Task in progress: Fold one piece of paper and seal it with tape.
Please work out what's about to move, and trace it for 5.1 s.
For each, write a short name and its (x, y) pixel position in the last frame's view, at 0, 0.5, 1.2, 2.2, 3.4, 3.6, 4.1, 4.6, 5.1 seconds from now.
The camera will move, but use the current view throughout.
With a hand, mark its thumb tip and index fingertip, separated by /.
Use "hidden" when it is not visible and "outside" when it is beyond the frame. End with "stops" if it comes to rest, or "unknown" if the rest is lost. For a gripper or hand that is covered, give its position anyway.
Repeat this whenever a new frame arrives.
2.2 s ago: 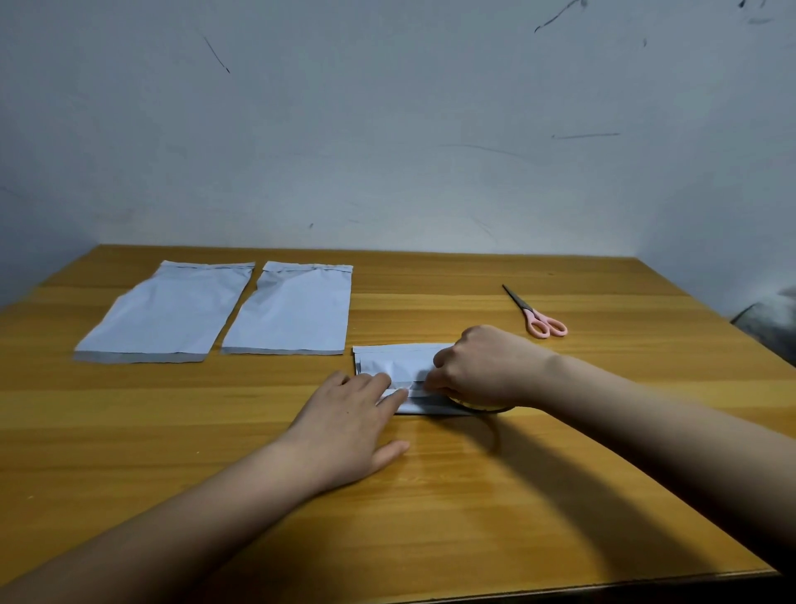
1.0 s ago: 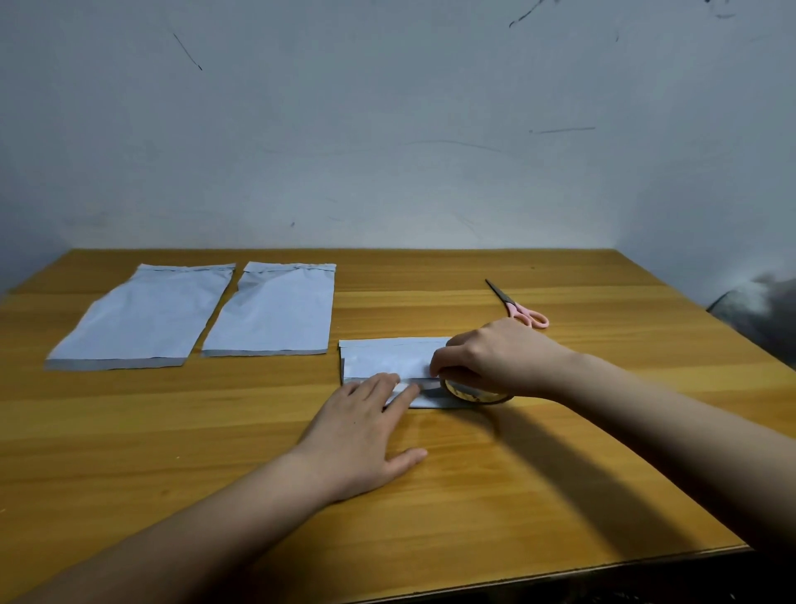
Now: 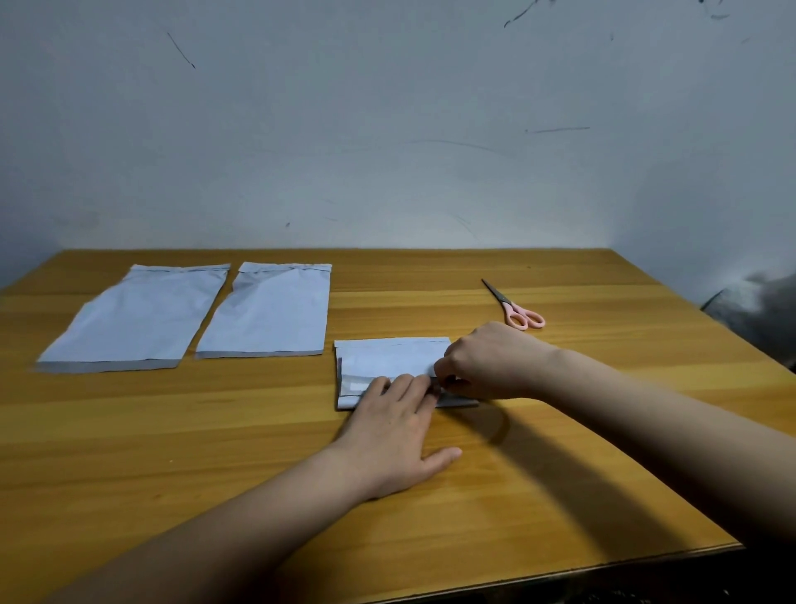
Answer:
folded white paper mailer: (396, 367) (396, 368) (397, 365) (399, 362) (415, 383) stops
roll of white tape: (480, 384) (486, 378) (499, 375) (506, 376) (509, 370) (503, 364) (498, 360) stops
pink-handled scissors: (511, 308) (511, 308) (511, 308) (511, 308) (511, 308) (511, 308) (512, 306) (564, 281) (537, 418)
left hand: (460, 446)/(438, 386) (470, 448)/(442, 381) (470, 444)/(447, 382) (477, 442)/(460, 382) (481, 362)/(480, 358) (484, 361)/(475, 355) (475, 354)/(467, 349) stops
right hand: (435, 379)/(435, 372) (450, 365)/(446, 363) (454, 365)/(460, 360) (458, 364)/(460, 362) (476, 318)/(477, 317) (507, 303)/(507, 312) (514, 302)/(534, 310) (568, 305)/(566, 313) (536, 446)/(565, 477)

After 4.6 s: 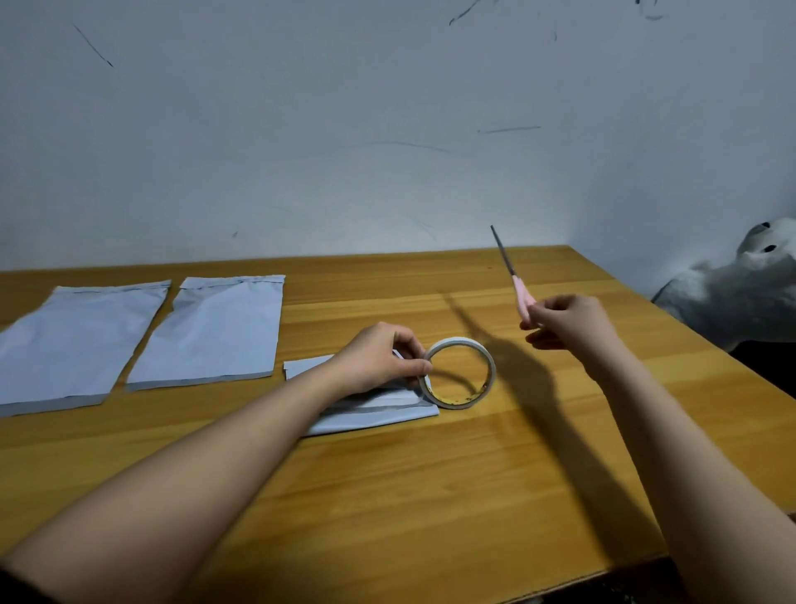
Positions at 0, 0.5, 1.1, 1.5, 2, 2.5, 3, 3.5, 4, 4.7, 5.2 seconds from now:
roll of white tape: (458, 372) (458, 372) (461, 369) (461, 363) (460, 364) (459, 362) (445, 331) (421, 355) (422, 360) (429, 297) (463, 322)
pink-handled scissors: (519, 285) (496, 444) (472, 467) (465, 454) (463, 453) (465, 456) (471, 452) (468, 461) (486, 453) (495, 370) (510, 341)
left hand: (433, 367)/(427, 364) (429, 367)/(425, 366) (429, 364)/(425, 361) (430, 358)/(427, 354) (433, 359)/(427, 356) (431, 357)/(425, 353) (418, 332)/(412, 333) (399, 348)/(390, 353) (398, 351)/(391, 358) (420, 317)/(406, 315) (448, 342)/(448, 335)
right hand: (525, 310)/(524, 317) (494, 468)/(525, 497) (481, 483)/(508, 517) (476, 470)/(500, 499) (472, 466)/(494, 492) (474, 467)/(500, 500) (474, 461)/(508, 499) (475, 468)/(502, 493) (493, 465)/(521, 488) (506, 381)/(519, 411) (511, 340)/(534, 355)

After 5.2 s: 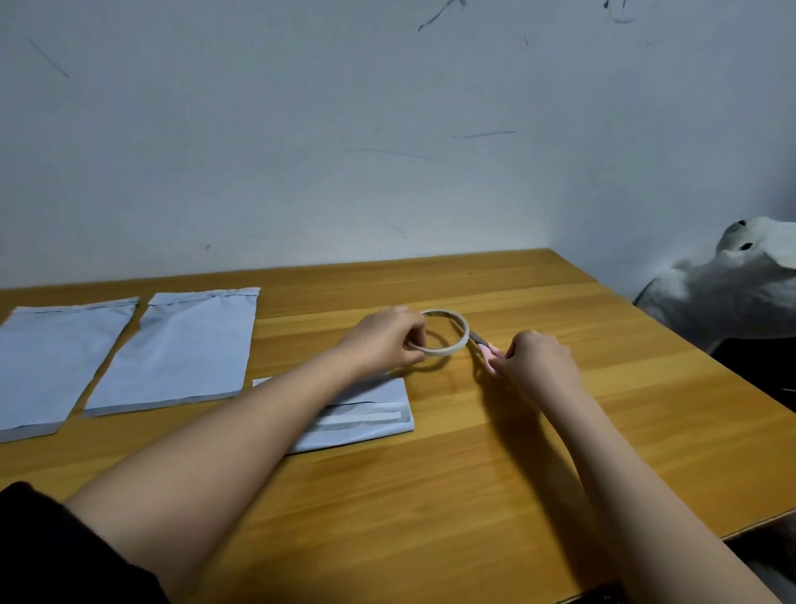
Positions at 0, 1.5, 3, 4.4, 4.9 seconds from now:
folded white paper mailer: (348, 413) (311, 417) stops
roll of white tape: (437, 333) (441, 356) stops
left hand: (424, 353)/(422, 346) (287, 393)/(283, 388) (262, 391)/(269, 426) (269, 416)/(270, 426) (270, 410)/(276, 413)
right hand: (488, 348)/(512, 363) (333, 378)/(335, 378) (271, 399)/(289, 403) (287, 408)/(274, 405) (281, 411)/(279, 404)

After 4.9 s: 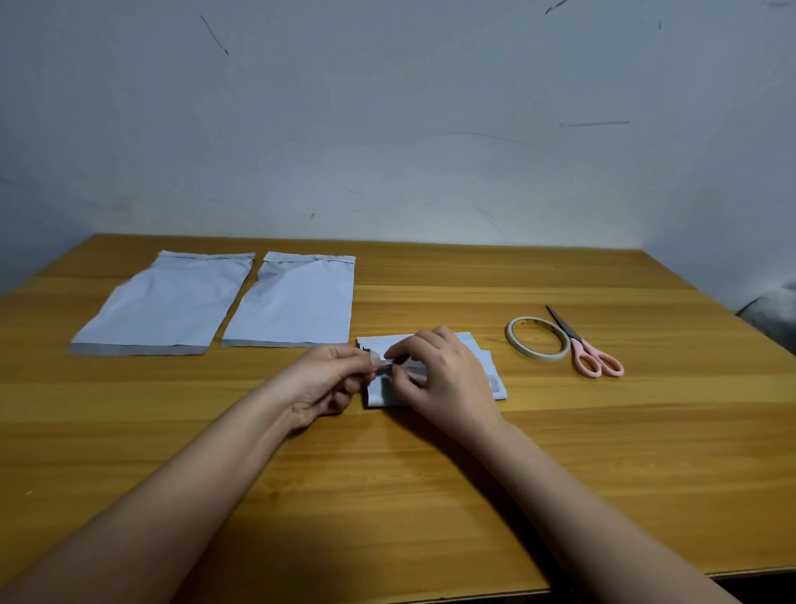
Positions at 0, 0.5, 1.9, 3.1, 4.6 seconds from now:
left hand: (383, 361)/(386, 365) (379, 366)/(381, 377) (382, 359)/(385, 372) (378, 373)/(383, 385) (374, 366)/(378, 380)
right hand: (397, 362)/(391, 357) (397, 375)/(406, 375) (378, 363)/(390, 357) (392, 377)/(410, 380) (485, 333)/(483, 333)

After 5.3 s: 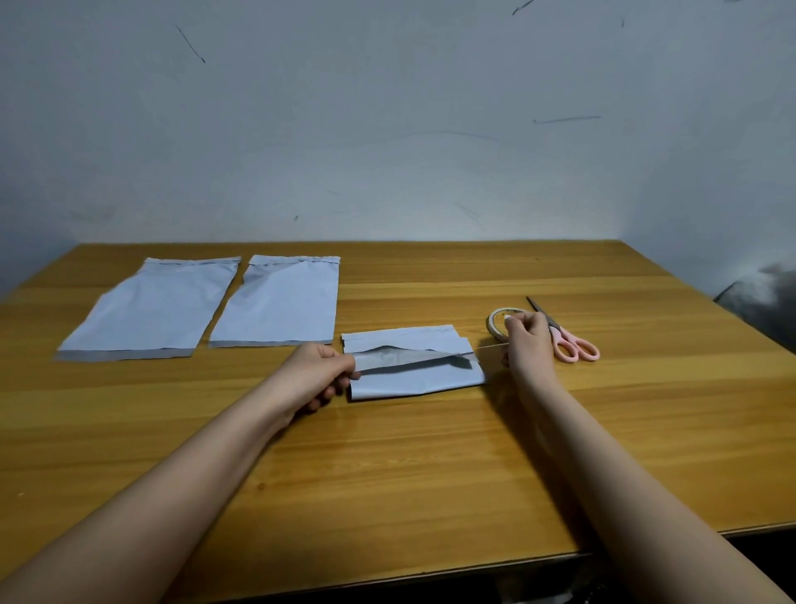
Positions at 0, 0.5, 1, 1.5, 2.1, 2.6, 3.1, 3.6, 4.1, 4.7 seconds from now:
white tape backing strip: (493, 345) (521, 351) (508, 348) (504, 348) (502, 348) (503, 347) (506, 349) (667, 353) outside (781, 603)
left hand: (353, 363)/(361, 378) (358, 367)/(362, 383) (365, 379)/(366, 356) (355, 354)/(371, 360) (373, 377)/(370, 370) (374, 366)/(371, 327) (486, 336)/(479, 331) (696, 384)/(661, 359) outside outside
right hand: (508, 319)/(508, 320) (555, 314)/(554, 314) (531, 304)/(530, 306) (521, 303)/(520, 303) (515, 301)/(514, 304) (512, 300)/(513, 303) (514, 288)/(513, 294) (669, 316)/(663, 328) outside (755, 583)/(744, 589)

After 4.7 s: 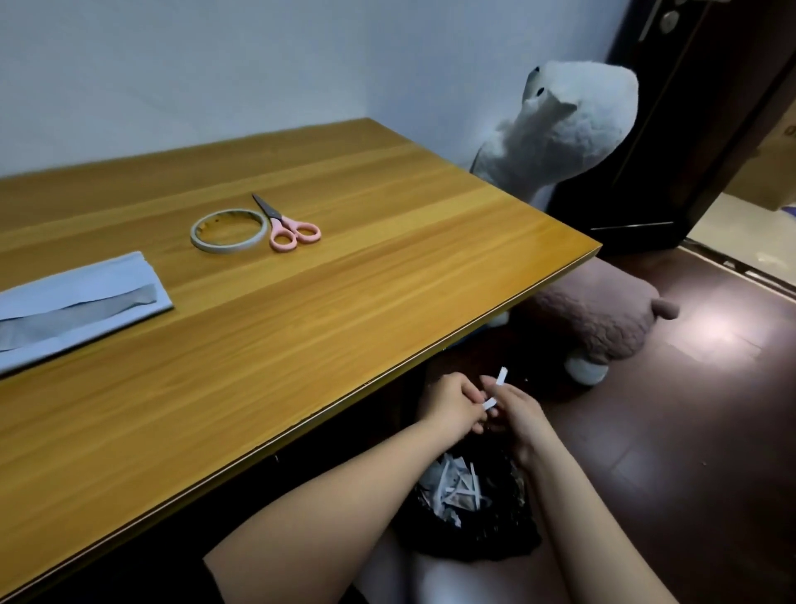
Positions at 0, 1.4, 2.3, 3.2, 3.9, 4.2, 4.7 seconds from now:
folded white paper mailer: (68, 311) (68, 311) (68, 311) (51, 324) (70, 313) (76, 306) (88, 319)
left hand: (482, 401)/(482, 401) (513, 386)/(512, 378) (198, 232)/(191, 220) outside outside outside outside
right hand: (484, 381)/(477, 390) (552, 338)/(539, 333) (227, 158)/(204, 155) (60, 335)/(24, 276) (41, 248)/(51, 220) (84, 230)/(100, 211) (95, 233)/(92, 205)

